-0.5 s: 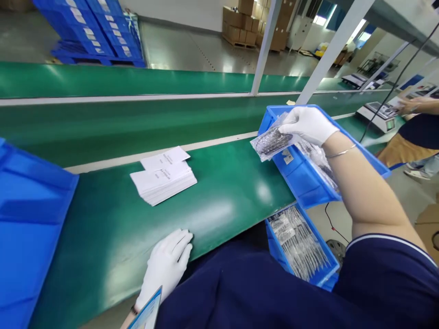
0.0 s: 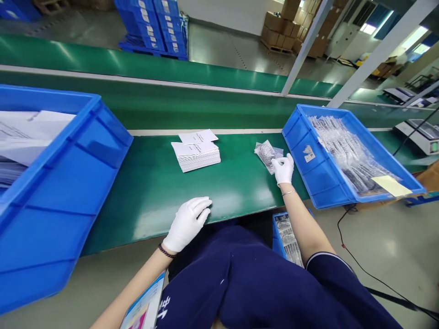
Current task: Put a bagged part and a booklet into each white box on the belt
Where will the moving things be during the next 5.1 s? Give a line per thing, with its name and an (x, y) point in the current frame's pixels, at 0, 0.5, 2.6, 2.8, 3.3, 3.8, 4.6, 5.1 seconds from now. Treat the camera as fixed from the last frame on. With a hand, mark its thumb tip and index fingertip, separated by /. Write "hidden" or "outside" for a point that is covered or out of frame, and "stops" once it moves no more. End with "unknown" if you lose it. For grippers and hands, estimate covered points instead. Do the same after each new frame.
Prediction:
small bunch of bagged parts: (268, 154) (266, 151) (253, 175) stops
large bunch of bagged parts: hidden hidden (348, 160) (345, 163) (346, 163) (338, 147) (318, 105) (274, 148)
left hand: (209, 209)/(213, 204) (219, 204)/(225, 199) (242, 169)/(253, 167) (241, 169)/(252, 166) (240, 169)/(252, 167) (244, 169)/(255, 166) stops
right hand: (272, 161)/(275, 163) (272, 154)/(275, 146) (342, 159)/(358, 155) (343, 164)/(357, 158) (346, 161)/(350, 160) unknown

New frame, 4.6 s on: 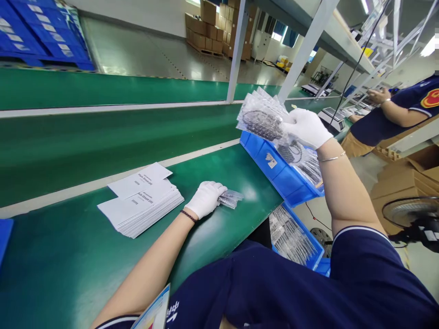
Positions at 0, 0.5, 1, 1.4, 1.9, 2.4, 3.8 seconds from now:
small bunch of bagged parts: (229, 197) (228, 199) (258, 184) (323, 148) (301, 159) hidden hidden
large bunch of bagged parts: (266, 121) (238, 162) (239, 160) (240, 161) (240, 160) (239, 162) (229, 165)
left hand: (219, 199)/(225, 193) (217, 197)/(224, 191) (226, 169)/(230, 169) (224, 178)/(225, 163) (224, 178)/(223, 164) (225, 177)/(224, 163) (215, 200)/(216, 186)
right hand: (279, 126)/(287, 130) (241, 166)/(246, 164) (262, 191)/(261, 182) (326, 155)/(326, 151) (295, 156)/(300, 151) (291, 153)/(295, 155) (224, 182)/(227, 169)

